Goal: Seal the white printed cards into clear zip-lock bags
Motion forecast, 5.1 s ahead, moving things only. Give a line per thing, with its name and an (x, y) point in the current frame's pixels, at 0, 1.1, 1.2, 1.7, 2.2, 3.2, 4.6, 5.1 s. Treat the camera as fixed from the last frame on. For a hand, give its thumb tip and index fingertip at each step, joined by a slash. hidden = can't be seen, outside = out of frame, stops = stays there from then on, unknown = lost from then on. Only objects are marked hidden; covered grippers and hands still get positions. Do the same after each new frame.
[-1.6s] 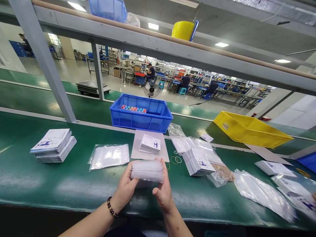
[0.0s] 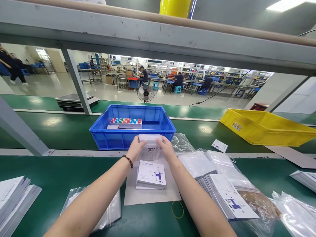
clear zip-lock bag: hidden hidden hidden hidden (98, 212) outside outside outside
white printed card: (151, 173) (151, 173) (151, 173) (151, 173) (151, 173) (151, 173) (154, 171) (148, 235)
left hand: (147, 139)/(144, 136) (141, 132)/(148, 138) (138, 132)/(143, 137) (104, 191)/(100, 201) (110, 222)/(108, 235) (144, 212)/(138, 226) (144, 230)/(145, 236) (145, 220)/(146, 226)
right hand: (156, 138)/(155, 135) (160, 134)/(150, 136) (161, 133)/(153, 135) (167, 177)/(162, 177) (138, 216)/(136, 218) (146, 211)/(148, 224) (170, 178)/(170, 169) (158, 202)/(158, 204)

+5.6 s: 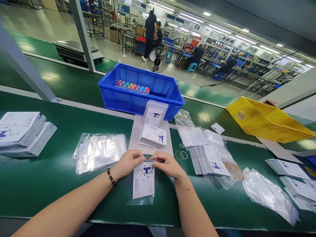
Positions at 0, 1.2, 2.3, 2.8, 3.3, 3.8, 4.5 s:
white printed card: (144, 180) (141, 189) (141, 190) (141, 190) (141, 190) (141, 190) hidden
white printed card: (154, 134) (154, 134) (154, 134) (154, 134) (154, 134) (160, 133) (142, 188)
left hand: (147, 157)/(144, 161) (142, 157)/(142, 160) (147, 153)/(143, 161) (146, 155)/(138, 162) (141, 159)/(138, 163) (145, 164)/(144, 168) (147, 158)/(146, 161)
right hand: (151, 163)/(148, 162) (149, 162)/(149, 164) (146, 158)/(143, 158) (147, 156)/(146, 153) (155, 156)/(157, 161) (171, 140)/(174, 136) (152, 166)/(151, 168)

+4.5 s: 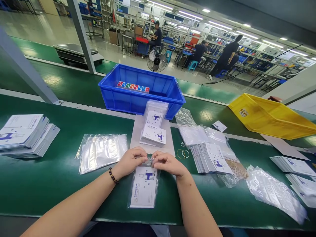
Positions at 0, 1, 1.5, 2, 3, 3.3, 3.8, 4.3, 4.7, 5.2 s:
clear zip-lock bag: hidden hidden (108, 148) (140, 180) (141, 180) (142, 180) (140, 185) (143, 183) stops
white printed card: (154, 134) (154, 134) (154, 134) (154, 134) (154, 134) (154, 134) (164, 133) (146, 177) (145, 185) (145, 186)
left hand: (148, 157)/(148, 160) (146, 158)/(146, 161) (114, 153)/(110, 158) (147, 150)/(144, 159) (144, 155)/(147, 154) (141, 155)/(137, 160) (144, 161)/(143, 165) (147, 158)/(146, 162) (148, 158)/(145, 158) (147, 160)/(146, 164)
right hand: (153, 165)/(153, 167) (149, 160)/(149, 164) (151, 153)/(150, 157) (150, 156)/(143, 150) (151, 157)/(148, 162) (155, 151)/(155, 147) (173, 140)/(175, 134) (155, 158)/(154, 160) (153, 162)/(149, 156) (150, 162)/(150, 162)

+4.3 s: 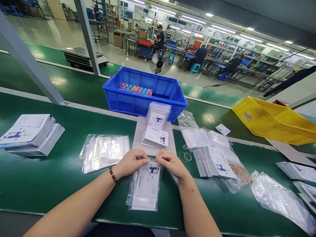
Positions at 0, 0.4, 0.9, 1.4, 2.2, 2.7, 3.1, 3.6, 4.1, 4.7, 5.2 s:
white printed card: (148, 179) (147, 187) (146, 188) (144, 191) (145, 189) (145, 189) (145, 189) (145, 189) (145, 189) (145, 189) hidden
clear zip-lock bag: hidden hidden hidden hidden (138, 176) (142, 181) (144, 184) (144, 181) (142, 182) (143, 186) (145, 184)
white printed card: (157, 136) (157, 136) (157, 136) (157, 136) (157, 136) (157, 136) (157, 136) (157, 136) (156, 135) (156, 156) (145, 187)
left hand: (149, 160)/(148, 164) (150, 160)/(147, 160) (149, 162)/(147, 165) (149, 164)/(148, 168) (130, 158)/(126, 163) (149, 151)/(144, 160) (152, 157)/(145, 165) (145, 153)/(147, 154) (143, 159)/(139, 163) (146, 161)/(144, 165) (150, 161)/(148, 157)
right hand: (157, 159)/(156, 162) (155, 164)/(151, 158) (152, 164)/(152, 164) (151, 164)/(152, 168) (145, 161)/(144, 154) (148, 161)/(144, 153) (154, 155)/(153, 162) (153, 157)/(149, 161) (159, 147)/(161, 138) (169, 146)/(168, 143) (152, 166)/(151, 167)

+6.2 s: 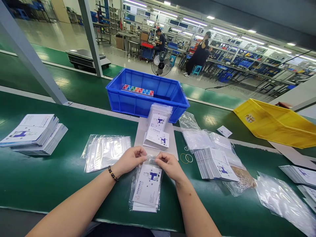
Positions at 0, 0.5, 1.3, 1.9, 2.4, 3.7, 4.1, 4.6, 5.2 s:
clear zip-lock bag: (148, 182) (145, 183) (144, 187) (150, 198) stops
white printed card: (148, 184) (146, 185) (145, 192) (150, 200) stops
clear zip-lock bag: hidden hidden (112, 149) (141, 178) (143, 182) (143, 181) (144, 181) (144, 181) (143, 185)
white printed card: (158, 137) (158, 137) (158, 137) (158, 137) (158, 137) (158, 137) (159, 137) (161, 138) (166, 154)
left hand: (148, 158)/(146, 158) (146, 157)/(144, 160) (126, 150)/(123, 155) (142, 158)/(135, 164) (152, 155)/(146, 162) (144, 159)/(141, 164) (147, 158)/(148, 142) (156, 152)/(151, 139) (149, 165)/(149, 169)
right hand: (155, 160)/(157, 164) (155, 160)/(156, 164) (155, 159)/(153, 155) (149, 160)/(145, 152) (152, 158)/(150, 163) (167, 145)/(169, 138) (165, 146)/(169, 138) (165, 146)/(169, 138) (176, 143)/(177, 139)

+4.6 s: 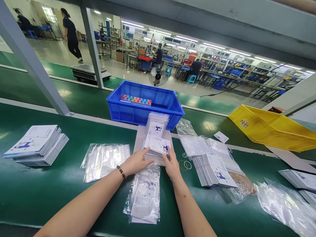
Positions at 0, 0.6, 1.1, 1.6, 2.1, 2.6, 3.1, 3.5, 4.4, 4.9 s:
clear zip-lock bag: (146, 196) (146, 196) (146, 196) (146, 196) (146, 196) (146, 196) (146, 196) (146, 196) outside (158, 227)
white printed card: (146, 199) (146, 199) (146, 199) (146, 199) (146, 199) (146, 199) (146, 199) (146, 199) outside (158, 227)
clear zip-lock bag: (143, 190) (142, 193) (141, 198) (144, 193) (143, 193) (139, 191) (140, 192) (139, 193) (144, 194) (149, 188)
white printed card: (159, 145) (164, 161) (155, 169) (160, 158) (158, 161) (139, 195) (140, 195) (138, 197) (145, 199) (150, 190)
left hand: (154, 159)/(149, 147) (148, 173)/(147, 177) (147, 179)/(148, 184) (150, 171)/(149, 174) (151, 174)/(150, 177) (149, 166)/(149, 167) (147, 167)/(145, 170) (147, 169)/(146, 172) (134, 227)/(145, 200) (146, 222)/(156, 192)
right hand: (163, 153)/(167, 145) (174, 150)/(174, 146) (162, 157)/(161, 152) (170, 154)/(171, 149) (167, 155)/(170, 152) (152, 172)/(152, 175) (152, 169)/(153, 173) (150, 171)/(151, 173) (149, 175)/(146, 168) (151, 169)/(148, 164)

